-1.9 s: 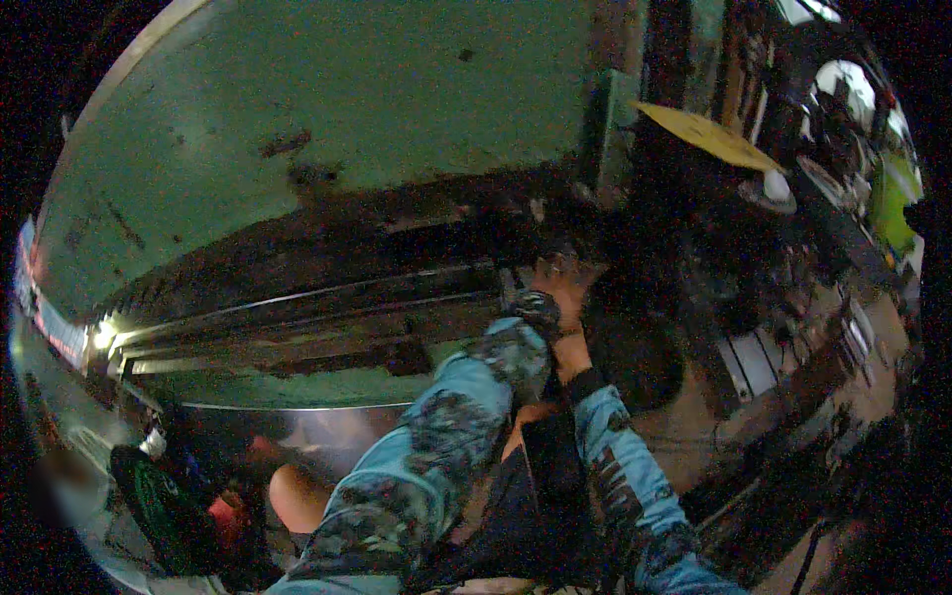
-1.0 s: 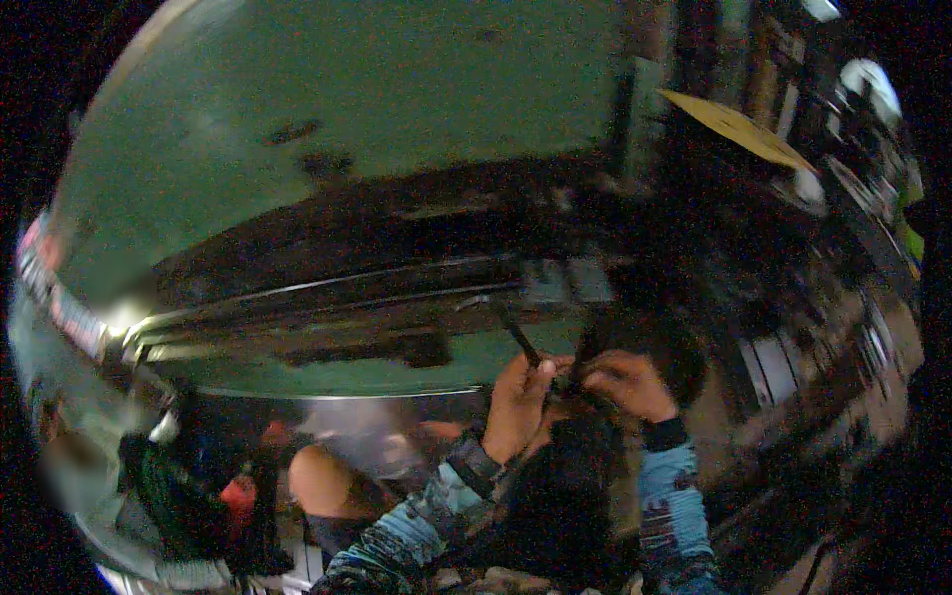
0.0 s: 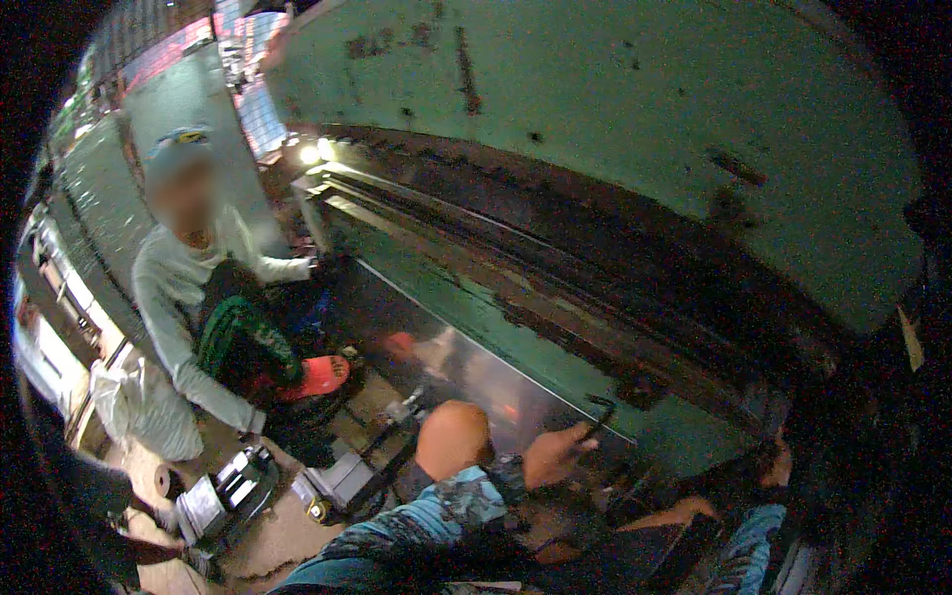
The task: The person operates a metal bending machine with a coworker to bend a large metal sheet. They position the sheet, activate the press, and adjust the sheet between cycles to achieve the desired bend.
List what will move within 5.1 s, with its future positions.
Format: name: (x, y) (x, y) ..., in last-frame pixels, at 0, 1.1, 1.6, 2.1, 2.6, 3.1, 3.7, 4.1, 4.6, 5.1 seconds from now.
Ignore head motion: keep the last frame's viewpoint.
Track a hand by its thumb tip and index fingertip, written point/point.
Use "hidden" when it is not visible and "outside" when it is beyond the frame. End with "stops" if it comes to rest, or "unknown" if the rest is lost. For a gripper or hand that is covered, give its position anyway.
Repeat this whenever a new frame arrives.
black L-shaped hex key: (602, 418) (603, 420) (601, 422) (583, 412) (674, 328) (652, 315) (666, 324) (660, 322) (690, 300) (616, 308)
left hand: (592, 446)/(592, 428) (594, 444)/(590, 433) (592, 445)/(584, 434) (590, 437)/(588, 430) (649, 343)/(649, 341) (667, 297)/(646, 297) (685, 292)/(662, 298) (672, 286)/(652, 295) (664, 273)/(676, 292) (614, 268)/(608, 280)
right hand: (778, 433)/(769, 444) (783, 424)/(773, 441) (782, 427)/(769, 429) (778, 429)/(789, 421) (676, 337)/(669, 327) (648, 327)/(652, 307) (660, 335)/(656, 331) (649, 332)/(642, 325) (704, 314)/(715, 315) (624, 321)/(624, 325)

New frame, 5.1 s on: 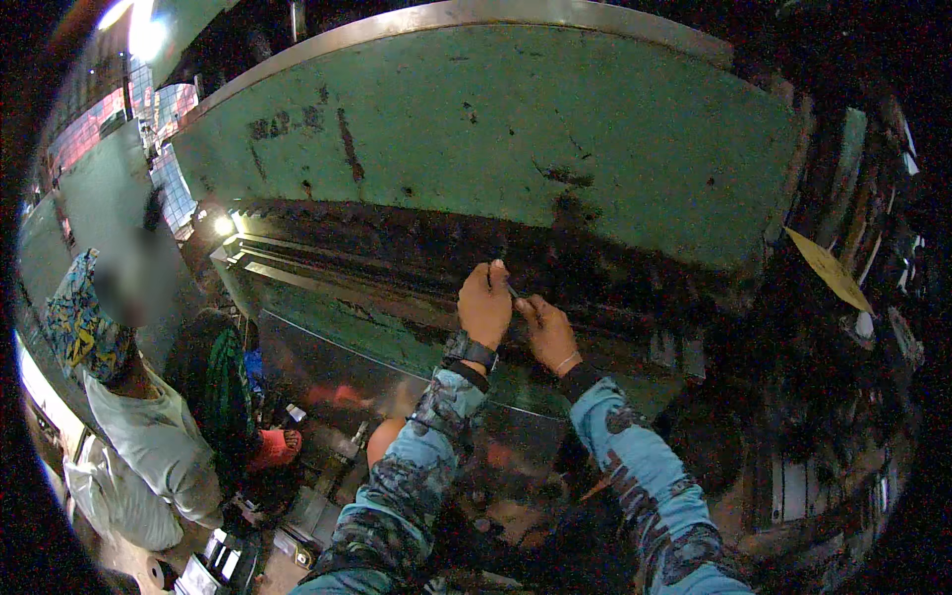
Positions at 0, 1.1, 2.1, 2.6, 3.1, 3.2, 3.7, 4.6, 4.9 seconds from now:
black L-shaped hex key: (512, 293) (509, 296) (458, 298) (465, 300) (474, 252) (471, 249) (445, 235) (421, 254) (420, 288)
left hand: (500, 260)/(499, 273) (505, 255)/(489, 274) (444, 249)/(436, 268) (450, 250)/(441, 265) (442, 245)/(449, 255) (440, 247)/(446, 253) (398, 221)/(412, 230) (434, 236)/(423, 249) (433, 274)/(426, 288)
right hand: (521, 302)/(524, 307) (510, 305)/(505, 317) (459, 320)/(465, 300) (448, 314)/(445, 302) (505, 253)/(520, 251) (499, 241)/(513, 235) (504, 221)/(517, 198) (495, 233)/(481, 255) (482, 236)/(471, 257)

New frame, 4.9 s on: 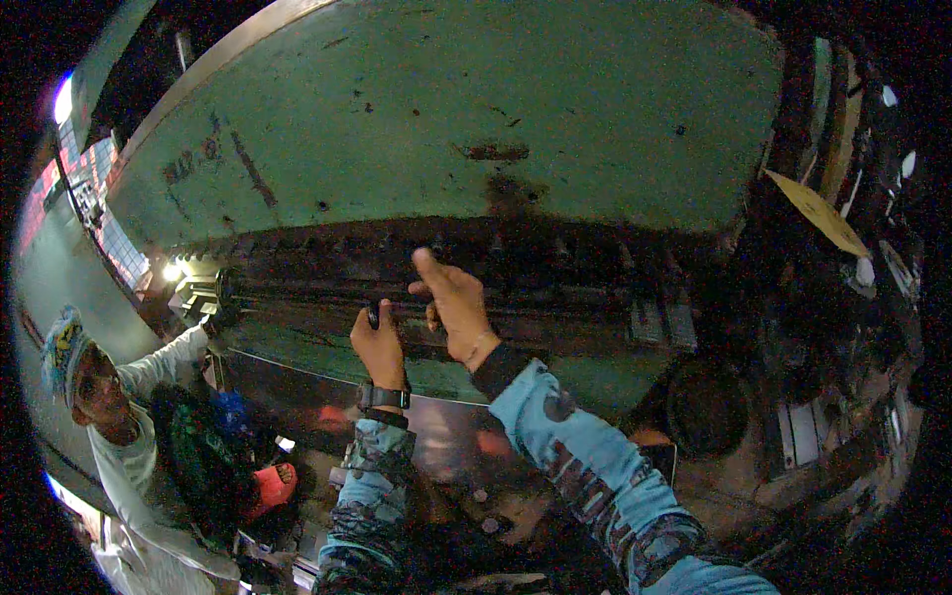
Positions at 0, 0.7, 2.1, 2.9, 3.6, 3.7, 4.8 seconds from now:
black L-shaped hex key: (373, 315) (383, 332) (375, 317) (380, 270) (376, 280) (370, 280) (566, 272)
left hand: (384, 297)/(381, 312) (390, 317)/(391, 320) (382, 307)/(386, 306) (387, 269)/(378, 256) (380, 280)/(370, 260) (380, 279)/(372, 258) (582, 395)/(590, 370)
right hand: (427, 250)/(420, 274) (426, 245)/(439, 271) (554, 264)/(564, 266) (556, 260)/(567, 259) (559, 268)/(571, 252) (555, 273)/(569, 255) (536, 292)/(527, 274)

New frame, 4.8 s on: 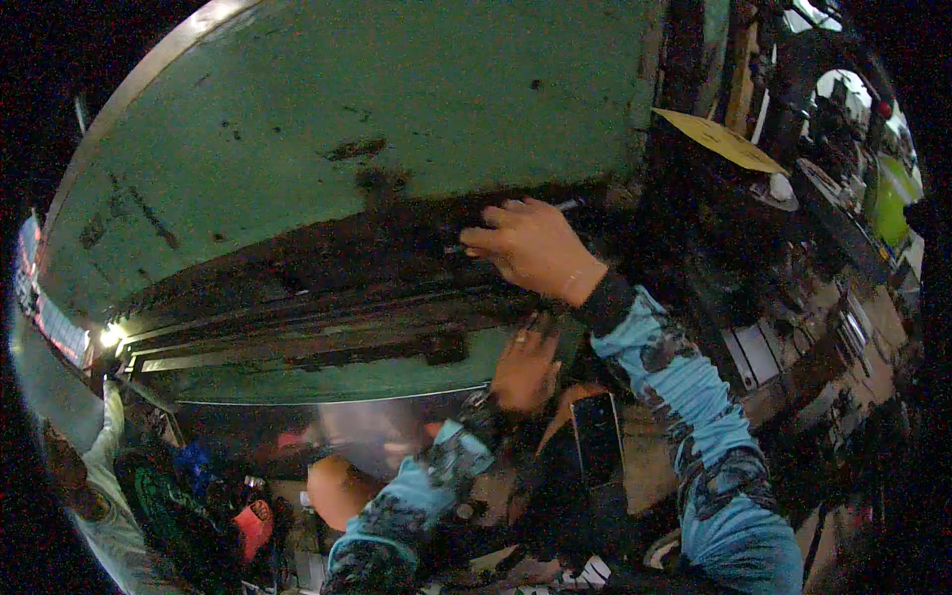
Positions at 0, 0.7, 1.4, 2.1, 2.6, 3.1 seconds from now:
black L-shaped hex key: (509, 228) (532, 236) (479, 257) (418, 262) (371, 314) (322, 311)
left hand: (550, 355)/(551, 328) (623, 314)/(623, 293) (499, 363)/(488, 346) (368, 273)/(382, 264) (348, 298)/(371, 285) (313, 289)/(343, 278)
right hand: (484, 254)/(470, 238) (508, 262)/(485, 242) (479, 272)/(480, 271) (491, 236)/(468, 244) (416, 350)/(388, 327) (344, 391)/(299, 379)

